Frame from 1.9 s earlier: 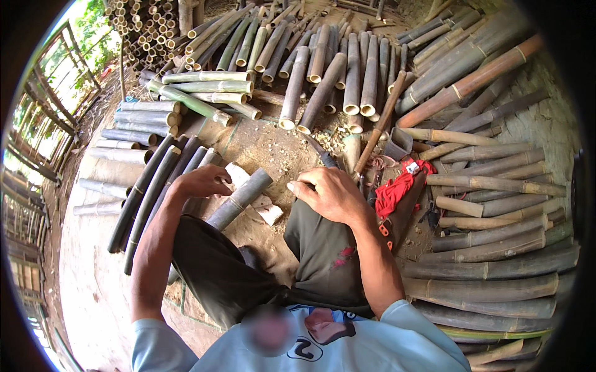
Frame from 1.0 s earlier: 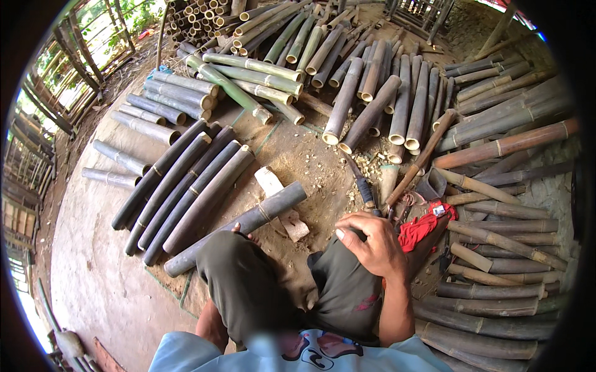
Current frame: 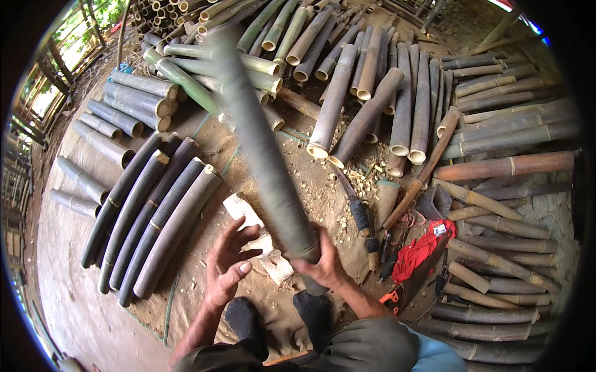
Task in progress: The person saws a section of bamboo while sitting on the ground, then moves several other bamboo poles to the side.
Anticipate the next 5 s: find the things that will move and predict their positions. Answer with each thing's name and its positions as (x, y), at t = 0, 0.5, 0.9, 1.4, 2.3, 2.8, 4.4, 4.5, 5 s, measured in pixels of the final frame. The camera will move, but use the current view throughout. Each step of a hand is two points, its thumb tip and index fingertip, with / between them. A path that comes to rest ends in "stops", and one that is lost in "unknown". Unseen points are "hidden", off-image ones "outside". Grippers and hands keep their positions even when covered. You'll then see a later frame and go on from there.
blue-gray bamboo section: (268, 167) (391, 123) (387, 117) (391, 108) (386, 120) stops
gray-brown bamboo section: (174, 230) (174, 230) (174, 230) (174, 230) (176, 230) (193, 234) (236, 241) (252, 251) (279, 259)
pale notched wooden block: (259, 237) (259, 237) (259, 237) (259, 237) (259, 230) (265, 227) (278, 210) (282, 210) (258, 197)
left hand: (251, 265)/(243, 221) (250, 265)/(250, 255) (254, 276)/(254, 270) (247, 281)/(246, 275) (181, 246)/(165, 224) (192, 266)/(186, 236) (238, 232)/(238, 222) (264, 257)/(253, 238) (291, 276)/(276, 262)
right hand: (295, 261)/(309, 222) (380, 143)/(396, 142) (351, 170)/(354, 170) (343, 155)/(359, 137) (273, 270)/(285, 238) (286, 265)/(294, 234) (304, 233)/(302, 202) (309, 229)/(304, 199) (308, 200)/(289, 181)

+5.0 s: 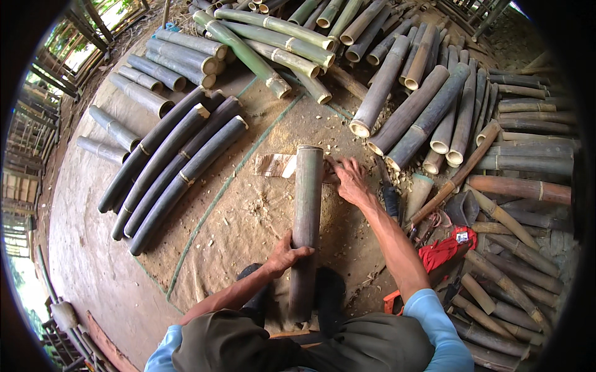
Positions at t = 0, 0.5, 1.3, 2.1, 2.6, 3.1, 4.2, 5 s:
gray-brown bamboo section: (306, 231) (309, 241) (308, 232) (308, 218) stops
dark-handled machete: (387, 189) (387, 189) (387, 189) (387, 189) (387, 189) (387, 189) (418, 257) (424, 254)
left hand: (313, 251)/(301, 235) (315, 262)/(300, 247) (249, 194)/(255, 155) (273, 181)/(275, 162) (272, 182)/(274, 154) (216, 185)/(210, 172) (264, 210)/(258, 201) (279, 180)/(268, 159)
right hand: (343, 180)/(328, 158) (329, 194)/(342, 176) (305, 241)/(324, 224) (321, 338)/(329, 336) (319, 329)/(328, 327) (386, 256)/(401, 252) (380, 267)/(392, 270) (405, 269)/(412, 264)

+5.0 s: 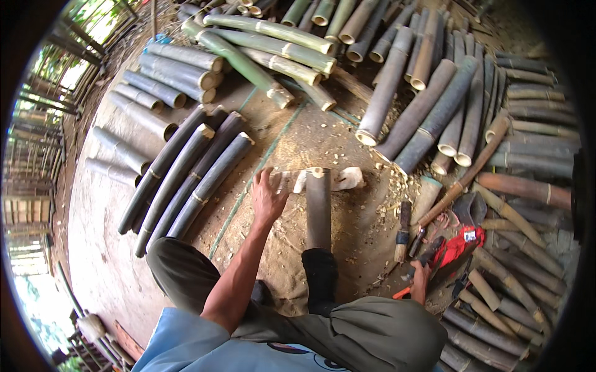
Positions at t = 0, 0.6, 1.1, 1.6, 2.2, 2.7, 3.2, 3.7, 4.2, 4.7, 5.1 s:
dark-handled machete: (429, 253) (370, 226) (365, 226) (361, 229) stops
dark blue-gray bamboo pole: (200, 196) (200, 196) (206, 202) (203, 201) (202, 202) (206, 205) (217, 222) stops
dark purple bamboo pole: (191, 179) (191, 179) (191, 179) (191, 179) (191, 179) (191, 179) (188, 193) (194, 205) stops
dark gray bamboo pole with notched tip: (170, 185) (170, 185) (170, 185) (170, 185) (170, 185) (170, 185) (170, 185) (182, 197) (180, 202) (182, 210) (182, 210)
blackish bamboo pole: (156, 168) (156, 168) (156, 168) (156, 168) (156, 168) (156, 168) (156, 168) (156, 168) (156, 168) (152, 173) (142, 181)
left hand: (287, 193)/(274, 173) (268, 190)/(252, 166) (208, 212)/(199, 200) (209, 212)/(199, 200) (204, 213)/(196, 200) (219, 206)/(203, 194) (201, 204)/(181, 190) (186, 208)/(177, 191) (193, 212)/(181, 194) (162, 177)/(148, 161) (177, 227)/(175, 212)
right hand: (412, 265)/(419, 259) (371, 244)/(383, 233) (367, 244)/(378, 232) (358, 291)/(374, 275) (355, 299)/(367, 283) (364, 287)/(369, 268) (341, 263)/(345, 247) (346, 262)/(350, 248) (337, 258)/(338, 248) (337, 258)/(338, 247) (342, 266)/(344, 254)

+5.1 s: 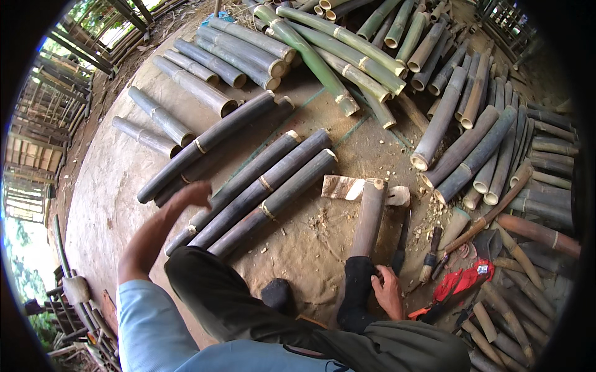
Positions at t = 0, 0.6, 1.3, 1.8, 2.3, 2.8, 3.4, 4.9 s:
dark purple bamboo pole: (264, 184) (264, 184) (264, 184) (264, 184) (262, 186) (255, 183) (227, 209) hidden
dark gray bamboo pole with notched tip: (230, 189) (245, 176) (238, 123) (217, 186) stops
blackish bamboo pole: (202, 144) (202, 144) (202, 144) (202, 144) (202, 144) (202, 144) (210, 144) (262, 179)
left hand: (215, 206)/(215, 191) (225, 224)/(220, 213) (240, 174)/(228, 158) (191, 227)/(184, 203) (236, 221)/(233, 203) (227, 220)/(222, 200) (189, 177)/(180, 150) (249, 205)/(245, 181)

